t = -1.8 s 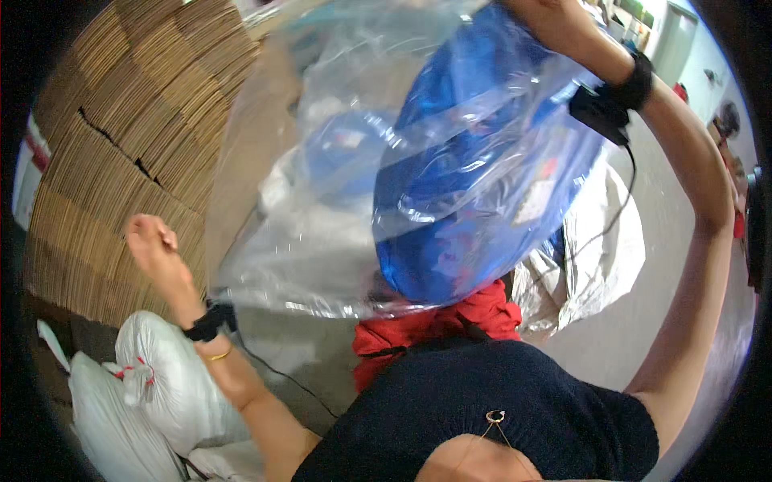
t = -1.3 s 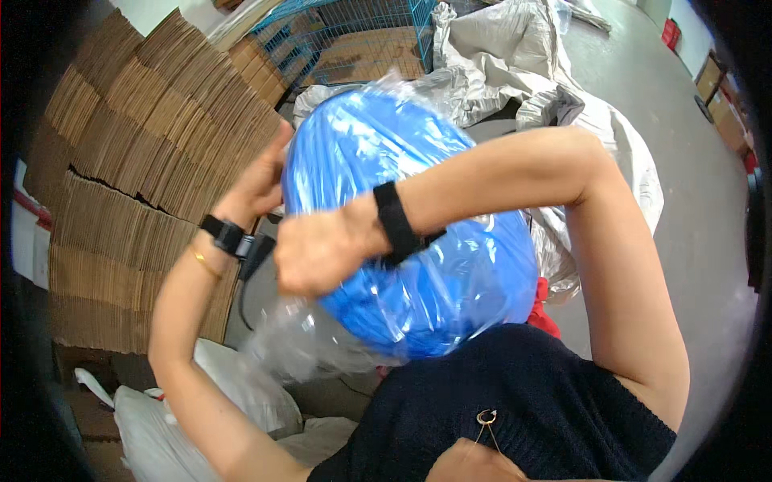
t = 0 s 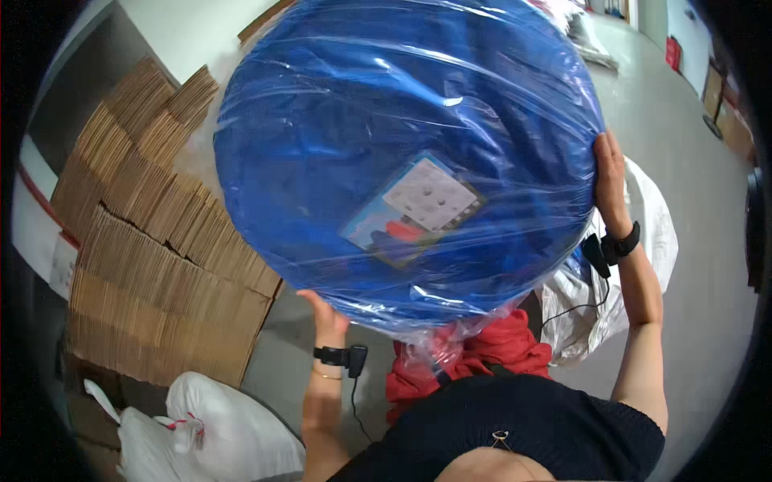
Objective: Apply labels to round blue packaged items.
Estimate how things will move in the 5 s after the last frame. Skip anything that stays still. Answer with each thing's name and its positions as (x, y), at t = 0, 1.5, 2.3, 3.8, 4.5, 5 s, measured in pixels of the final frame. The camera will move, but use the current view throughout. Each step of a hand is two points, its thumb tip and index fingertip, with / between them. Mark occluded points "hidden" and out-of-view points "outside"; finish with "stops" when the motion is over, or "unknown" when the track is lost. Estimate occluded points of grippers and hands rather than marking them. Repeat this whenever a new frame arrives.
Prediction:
round blue package in clear plastic: (408, 157) (443, 304) (439, 282) stops
white sheet of warning labels: hidden hidden (424, 211) (387, 293) (409, 258) (637, 201)
left hand: (296, 290)/(321, 263) (344, 326)/(334, 319) (409, 234)/(408, 204) (378, 293)/(386, 285) (409, 287)/(418, 259) (356, 284)/(363, 273)
right hand: (600, 135)/(588, 120) (621, 252)/(637, 256) (461, 230)/(457, 207) (414, 225)/(422, 228) (444, 254)/(432, 240) (657, 224)/(657, 226)

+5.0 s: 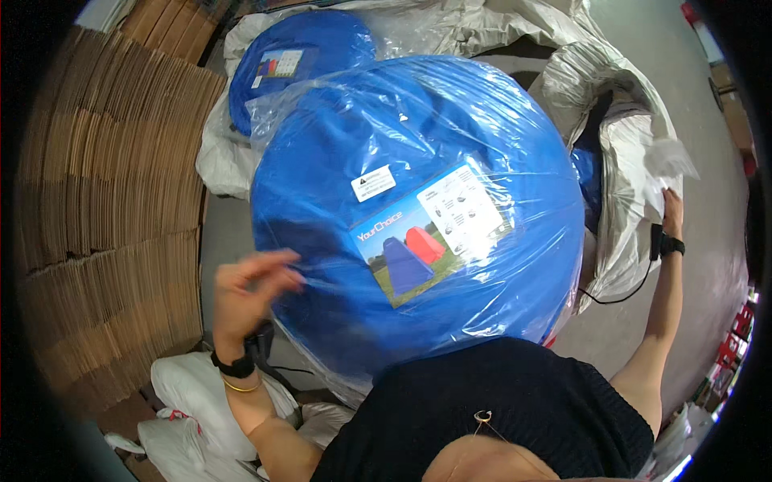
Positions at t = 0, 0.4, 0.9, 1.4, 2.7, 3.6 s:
round blue package in clear plastic: (416, 217) (416, 220) (392, 208) (281, 82) (296, 77) (287, 76)
white sheet of warning labels: (666, 166) (632, 176) (632, 176) hidden hidden hidden
small white warning label: (373, 183) (376, 187) (337, 173) (228, 82) (257, 82) (250, 80)
left hand: (301, 298)/(305, 269) (283, 268)/(284, 253) (263, 264)/(269, 255) (207, 149)/(218, 142) (285, 141)/(281, 144) (295, 127)/(310, 127)
right hand: (666, 186)/(664, 184) (658, 203)/(665, 194) (539, 226)/(532, 210) (372, 21)/(370, 28) (415, 123)/(405, 111) (351, 89)/(364, 102)

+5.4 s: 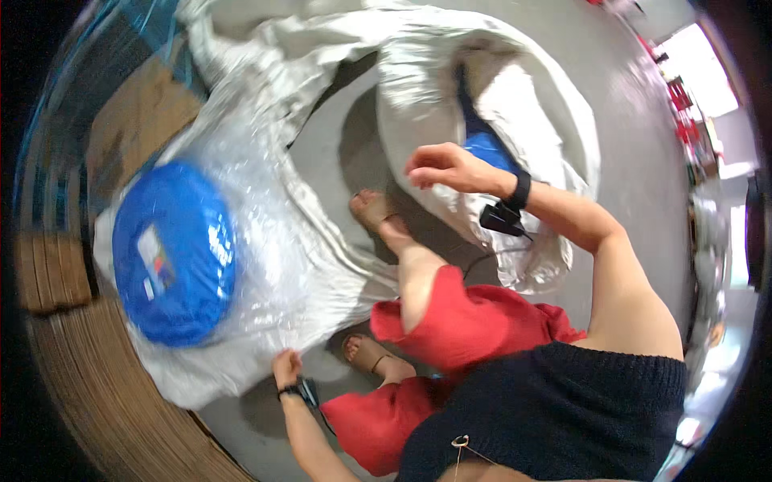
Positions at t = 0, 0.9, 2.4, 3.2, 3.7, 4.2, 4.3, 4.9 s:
round blue package with black strap: (489, 151) (489, 151) (492, 159) (553, 135) (529, 155) (542, 233) (524, 285) (451, 462)
large white woven sack: (495, 139) (503, 139) (537, 134) (555, 130) (542, 122) (520, 125) (533, 164) (533, 164)
left hand: (290, 355)/(292, 357) (305, 465)/(296, 452) (466, 137)/(473, 138) (526, 115)/(516, 110) (467, 156)/(458, 148) (460, 306)/(450, 240) (427, 391)/(421, 317) unknown
right hand: (416, 180)/(411, 179) (513, 147)/(508, 151) (591, 166)/(568, 170) (618, 150)/(616, 157) (610, 143)/(606, 145) (586, 166)/(565, 164) (566, 180)/(544, 186) (479, 236)/(457, 267)

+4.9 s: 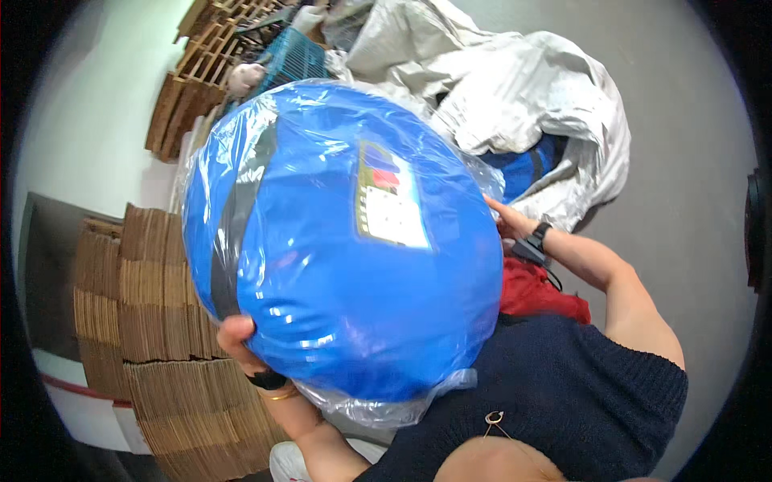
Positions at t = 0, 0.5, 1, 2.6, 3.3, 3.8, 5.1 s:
round blue package with black strap: (344, 239) (308, 156) (306, 140) (320, 163) (306, 165) (314, 174) (301, 170)
left hand: (239, 318)/(267, 276) (239, 317)/(237, 298) (261, 324)/(242, 309) (208, 288)/(216, 273) (210, 308)/(220, 286) (206, 279)/(206, 264) (167, 254)/(164, 227)
right hand: (486, 198)/(480, 224) (494, 107)/(479, 101) (523, 98)/(512, 76) outside outside unknown

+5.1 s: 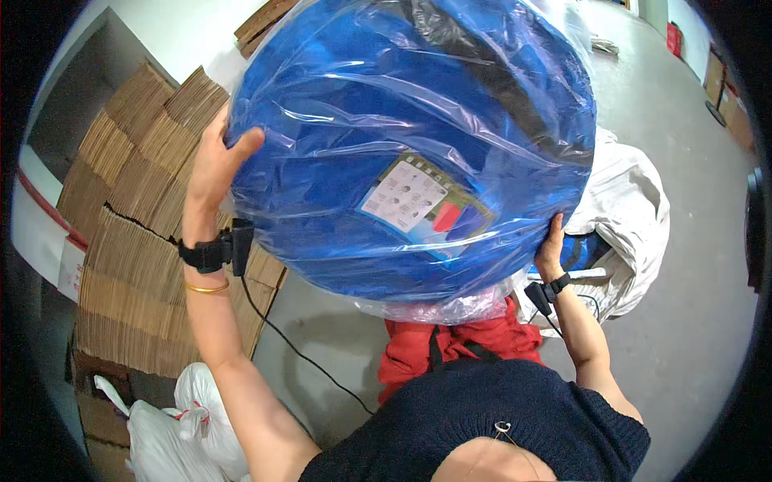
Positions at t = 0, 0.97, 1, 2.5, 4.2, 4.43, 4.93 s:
round blue package with black strap: (413, 142) (437, 270) (446, 265) (447, 292) (446, 274) (447, 281) (448, 271)
left hand: (260, 132)/(260, 104) (327, 285)/(337, 284) (332, 285)/(342, 283) (349, 323)/(372, 334) (354, 319)/(348, 311) (354, 319)/(349, 312) (377, 276)/(365, 237)
right hand: (562, 215)/(549, 205) (507, 194)/(503, 202) (507, 194)/(504, 201) (513, 218)/(516, 228) (545, 255)/(547, 245) (570, 254)/(580, 240) (677, 239)/(678, 246)

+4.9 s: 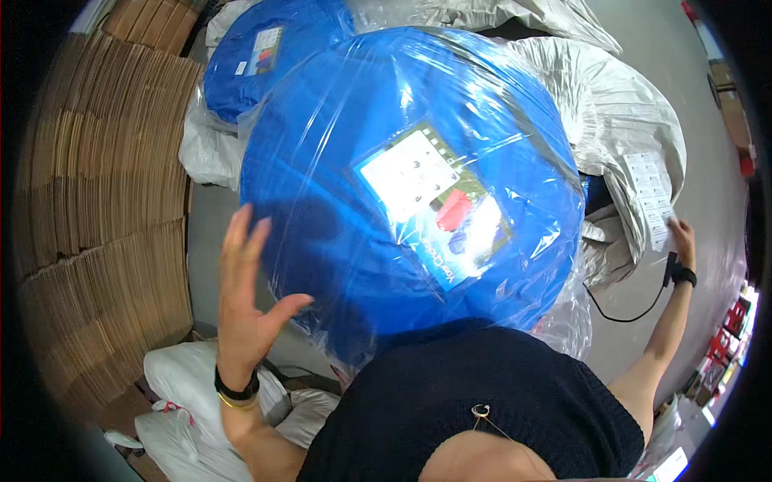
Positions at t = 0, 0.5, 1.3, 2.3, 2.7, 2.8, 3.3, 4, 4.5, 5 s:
round blue package with black strap: (410, 193) (410, 193) (410, 193) (410, 193) (410, 193) (410, 193) (410, 193) (401, 188) (398, 190) (336, 160)
white sheet of warning labels: (651, 199) (485, 132) (333, 231) (357, 251) (355, 253) (358, 253) (445, 271) (650, 149) (608, 127) (608, 127)
small white warning label: hidden hidden (323, 227) (352, 90) (327, 152) (333, 151) (341, 142) (327, 145) (335, 149) (207, 132)
left hand: (316, 298)/(274, 226) (394, 251)/(406, 183) (342, 203)/(342, 179) (321, 217)/(329, 210) (306, 228)/(317, 220) (307, 233)/(316, 224) (340, 241)/(334, 251) (263, 236)/(226, 198) (281, 288)/(280, 270) (206, 247)/(218, 232)
right hand: (674, 218)/(671, 220) (536, 107)/(521, 61) (390, 206)/(376, 181) (375, 81)/(381, 87) (344, 141)/(359, 134) (343, 138)/(361, 125) (451, 229)/(429, 234) (641, 165)/(646, 154) (567, 222)/(559, 214) (573, 151)/(552, 133)

